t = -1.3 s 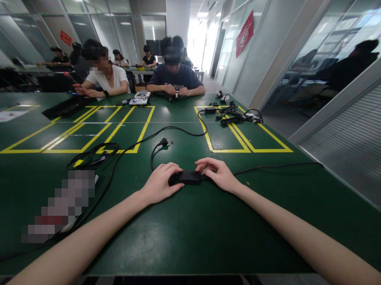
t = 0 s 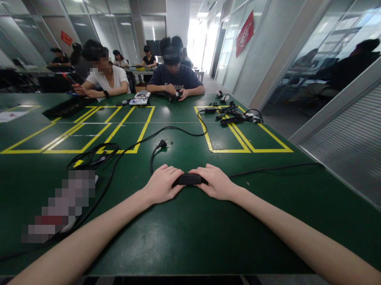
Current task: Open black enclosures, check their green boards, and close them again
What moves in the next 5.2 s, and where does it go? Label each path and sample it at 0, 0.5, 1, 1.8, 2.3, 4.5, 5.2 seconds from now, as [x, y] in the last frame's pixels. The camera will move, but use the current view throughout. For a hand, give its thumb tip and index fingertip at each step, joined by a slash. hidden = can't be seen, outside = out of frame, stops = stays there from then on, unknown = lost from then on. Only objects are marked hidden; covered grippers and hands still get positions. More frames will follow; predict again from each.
black enclosure lid: [190, 177] [190, 178] [189, 179] [185, 179] [185, 180] hidden [265, 144]
black enclosure base: [190, 183] [190, 184] [189, 185] [185, 184] [185, 184] hidden [264, 148]
left hand: [184, 184]/[184, 178] [189, 186]/[185, 179] [191, 190]/[187, 177] [189, 186]/[184, 179] [189, 185]/[183, 182] [184, 186]/[187, 187] [184, 186]/[186, 187]

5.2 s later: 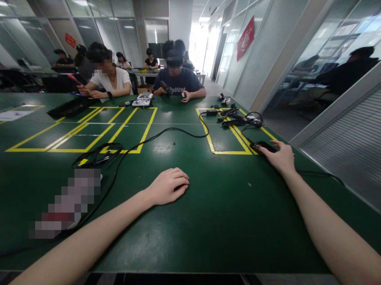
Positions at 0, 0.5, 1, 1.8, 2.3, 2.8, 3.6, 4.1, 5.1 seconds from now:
black enclosure lid: [267, 146] [257, 148] [246, 148] [190, 174] [190, 168] stops
black enclosure base: [266, 150] [270, 148] [257, 151] [194, 200] [194, 200] [194, 189] stops
green circuit board with black power cord: hidden [270, 144] [257, 148] [197, 183] [195, 181] [192, 178] [191, 176] stops
left hand: [188, 186]/[189, 187] [188, 186]/[189, 188] [188, 186]/[189, 188] [191, 194]/[192, 178] [188, 184]/[190, 177] [183, 177]/[186, 177] [184, 180]/[187, 172] [180, 182]/[185, 173] [176, 173]/[179, 173]
right hand: [260, 147]/[267, 143] [261, 145]/[266, 144] [248, 150]/[251, 147] [197, 188]/[190, 178] [195, 187]/[190, 175] [198, 182]/[194, 175] [199, 181]/[192, 168] [202, 189]/[195, 168] [207, 175]/[208, 176]

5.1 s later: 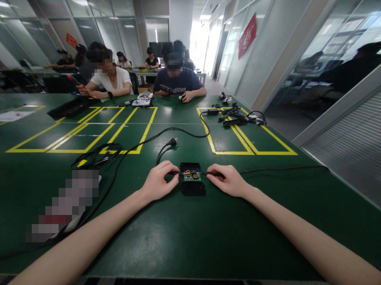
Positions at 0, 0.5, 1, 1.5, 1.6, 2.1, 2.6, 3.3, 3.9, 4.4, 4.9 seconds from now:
green circuit board with black power cord: [192, 176] [193, 188] [192, 183] stops
left hand: [176, 174]/[179, 175] [176, 185]/[178, 187] [176, 183]/[178, 184] [176, 182]/[178, 183] [176, 181]/[178, 182] [177, 181]/[177, 185] [177, 180]/[176, 182] [177, 180]/[178, 181] [186, 189]/[187, 172] [183, 186]/[187, 173] [184, 187]/[186, 168]
right hand: [208, 176]/[208, 178] [208, 185]/[210, 187] [206, 182]/[204, 182] [203, 186]/[203, 182] [202, 186]/[203, 182] [202, 184]/[201, 179] [202, 182]/[203, 180] [204, 181]/[201, 182] [199, 172]/[197, 168] [200, 174]/[195, 165] [200, 174]/[195, 165]

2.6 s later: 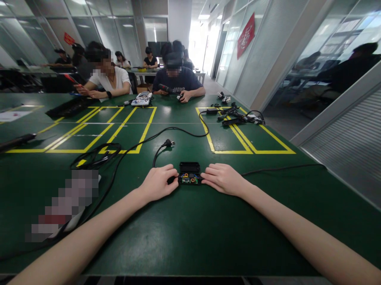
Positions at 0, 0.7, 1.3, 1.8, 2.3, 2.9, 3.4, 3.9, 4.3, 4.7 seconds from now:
black enclosure lid: [190, 167] [190, 167] [190, 169] [191, 168] [191, 169] [192, 177] [192, 174] [191, 177] [192, 178] [193, 180]
left hand: [176, 179]/[176, 181] [177, 179]/[177, 180] [185, 188]/[186, 171] [183, 185]/[186, 172] [183, 186]/[185, 167] [182, 185]/[189, 167] [183, 183]/[188, 167] [181, 184]/[189, 173] [184, 183]/[188, 175] [190, 187]/[190, 177]
right hand: [202, 181]/[203, 179] [203, 180]/[200, 181] [198, 171]/[197, 167] [199, 173]/[194, 164] [199, 173]/[194, 164] [205, 164]/[196, 161] [200, 183]/[193, 168] [198, 184]/[189, 174] [194, 185]/[190, 176] [193, 188]/[190, 175]

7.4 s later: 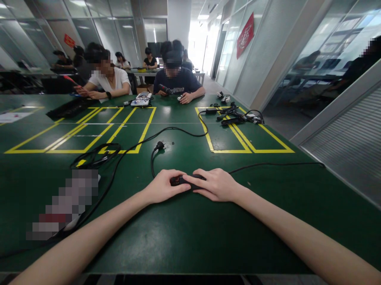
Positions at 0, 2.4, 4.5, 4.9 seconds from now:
black enclosure lid: [186, 179] [267, 145] [245, 147] [190, 175]
black enclosure base: [186, 185] [266, 150] [256, 151] [192, 193]
green circuit board with black power cord: hidden hidden [255, 147] [195, 185]
left hand: [190, 186]/[189, 181] [184, 186]/[184, 189] [185, 186]/[184, 190] [187, 189]/[189, 180]
right hand: [194, 191]/[182, 177] [269, 143]/[273, 141] [245, 150]/[248, 148] [195, 190]/[190, 181]

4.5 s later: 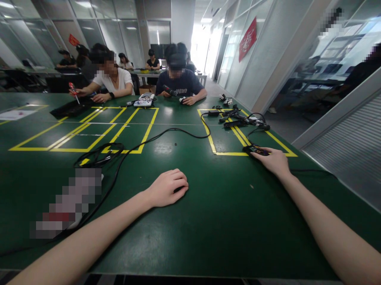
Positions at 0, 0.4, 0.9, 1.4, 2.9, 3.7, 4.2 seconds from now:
black enclosure lid: [248, 150] [194, 176] [191, 167] stops
black enclosure base: [259, 154] [195, 195] [193, 202] [193, 202] [193, 202] [194, 190] [192, 184]
green circuit board with black power cord: [258, 150] [198, 187] [196, 185] [194, 185] [192, 176] [192, 186] [191, 180]
left hand: [188, 188]/[187, 191] [190, 191]/[193, 182] [190, 196]/[193, 177] [186, 183]/[189, 182] [183, 174]/[185, 176] [186, 192]/[184, 183] [184, 186]/[180, 181]
right hand: [247, 153]/[251, 151] [198, 192]/[193, 183] [194, 191]/[191, 181] [196, 192]/[191, 176] [207, 176]/[206, 176] [207, 184]/[205, 185] [204, 180]/[202, 181]

